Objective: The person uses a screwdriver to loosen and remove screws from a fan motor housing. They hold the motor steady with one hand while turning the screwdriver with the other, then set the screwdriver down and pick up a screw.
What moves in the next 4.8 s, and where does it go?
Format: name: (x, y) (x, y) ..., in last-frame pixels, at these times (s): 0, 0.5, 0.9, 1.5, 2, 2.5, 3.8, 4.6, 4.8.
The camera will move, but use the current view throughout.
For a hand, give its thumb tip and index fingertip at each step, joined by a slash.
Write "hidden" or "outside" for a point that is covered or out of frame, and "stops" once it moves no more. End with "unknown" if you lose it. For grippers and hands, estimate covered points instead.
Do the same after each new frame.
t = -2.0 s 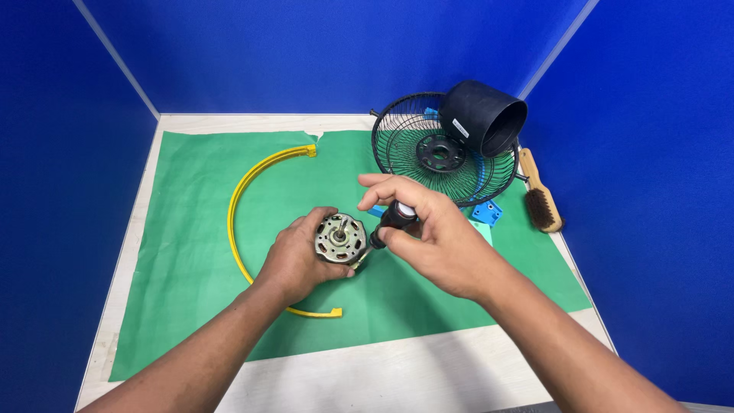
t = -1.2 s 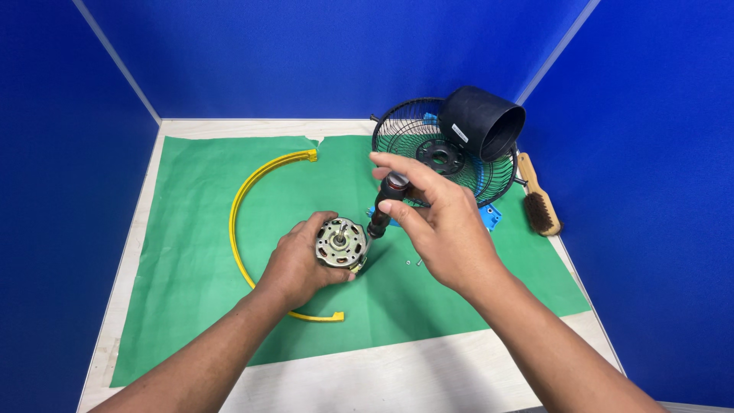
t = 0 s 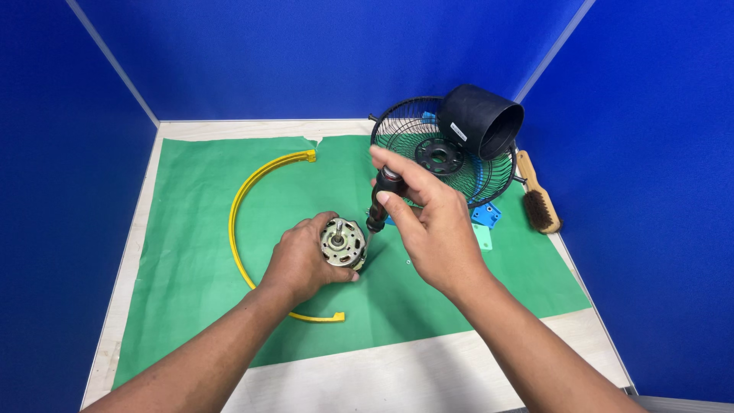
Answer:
right hand: (379, 197)/(374, 151) (371, 202)/(372, 170) (380, 199)/(381, 173) (380, 202)/(378, 166) (367, 204)/(372, 177) (384, 193)/(381, 163) (380, 196)/(382, 172) (384, 194)/(379, 160) (377, 199)/(380, 174)

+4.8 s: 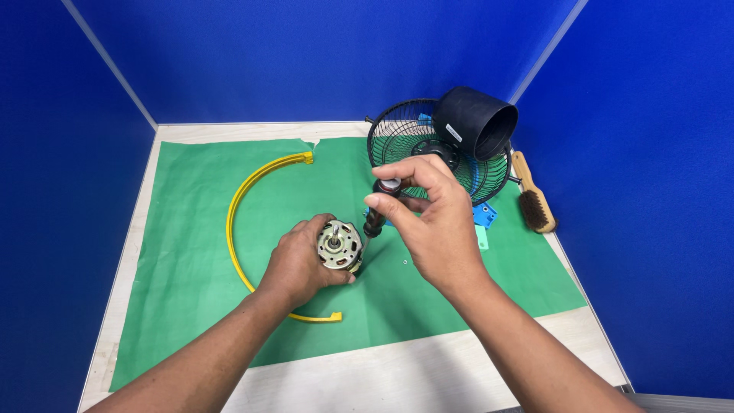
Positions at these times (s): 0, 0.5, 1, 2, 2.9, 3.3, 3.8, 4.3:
right hand: (373, 199)/(376, 175) (390, 189)/(378, 160) (375, 201)/(372, 177) (375, 196)/(374, 171) (372, 203)/(376, 176) (375, 199)/(372, 173) (382, 196)/(376, 171) (381, 199)/(379, 156)

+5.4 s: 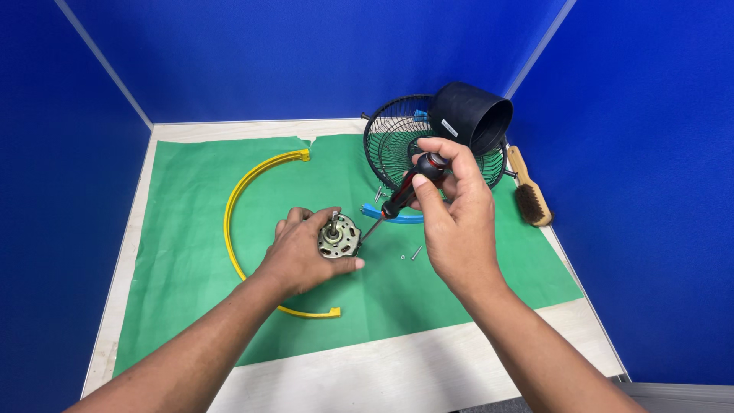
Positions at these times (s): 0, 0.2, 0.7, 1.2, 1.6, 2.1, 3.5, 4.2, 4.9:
right hand: (418, 179)/(420, 146) (421, 174)/(425, 143) (403, 194)/(403, 162) (396, 199)/(393, 167) (392, 199)/(389, 166) (389, 199)/(385, 167) (359, 210)/(362, 177) (372, 206)/(371, 174) (376, 197)/(372, 154)

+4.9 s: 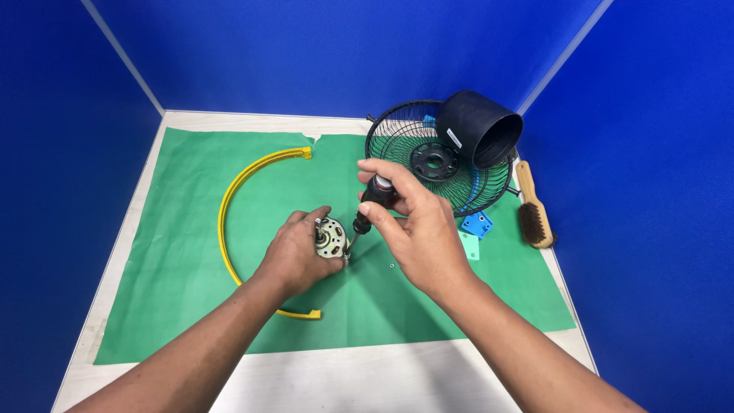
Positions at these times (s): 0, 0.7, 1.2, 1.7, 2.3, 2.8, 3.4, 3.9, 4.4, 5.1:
left hand: (341, 265)/(325, 207) (339, 280)/(331, 210) (337, 281)/(329, 212) (339, 279)/(326, 209) stops
right hand: (364, 208)/(363, 165) (357, 209)/(367, 179) (366, 216)/(351, 181) (362, 202)/(345, 161) (362, 190)/(350, 153) (357, 194)/(349, 156) (362, 188)/(355, 152) (346, 194)/(346, 169) (353, 185)/(345, 161) (359, 182)/(351, 160)

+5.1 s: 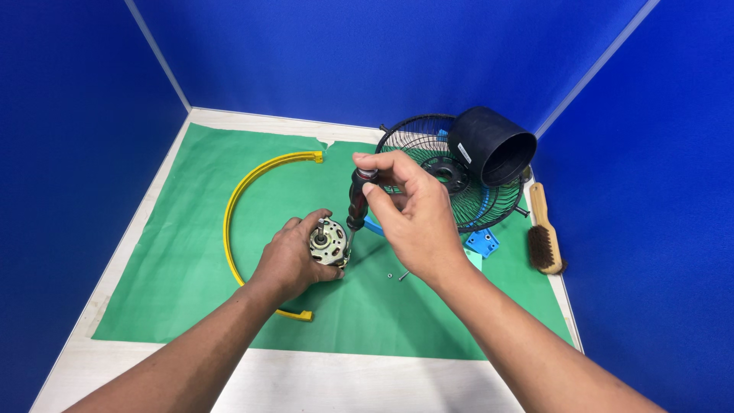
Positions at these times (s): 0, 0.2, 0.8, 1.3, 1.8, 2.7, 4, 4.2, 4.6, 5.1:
right hand: (364, 186)/(358, 164) (362, 189)/(363, 162) (362, 192)/(362, 170) (363, 189)/(354, 159) (360, 190)/(358, 159) (352, 192)/(359, 169) (355, 193)/(359, 171) (367, 187)/(355, 161) (348, 197)/(354, 171) (368, 187)/(359, 159)

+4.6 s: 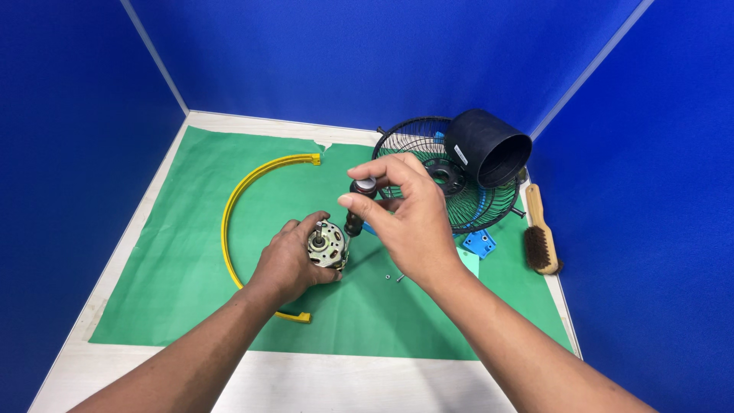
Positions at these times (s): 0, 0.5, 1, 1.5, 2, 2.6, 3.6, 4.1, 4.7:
right hand: (346, 200)/(352, 175) (366, 190)/(357, 163) (355, 198)/(352, 173) (362, 189)/(352, 164) (359, 193)/(359, 164) (345, 193)/(351, 173) (351, 197)/(358, 176) (359, 187)/(351, 165) (357, 192)/(354, 167)

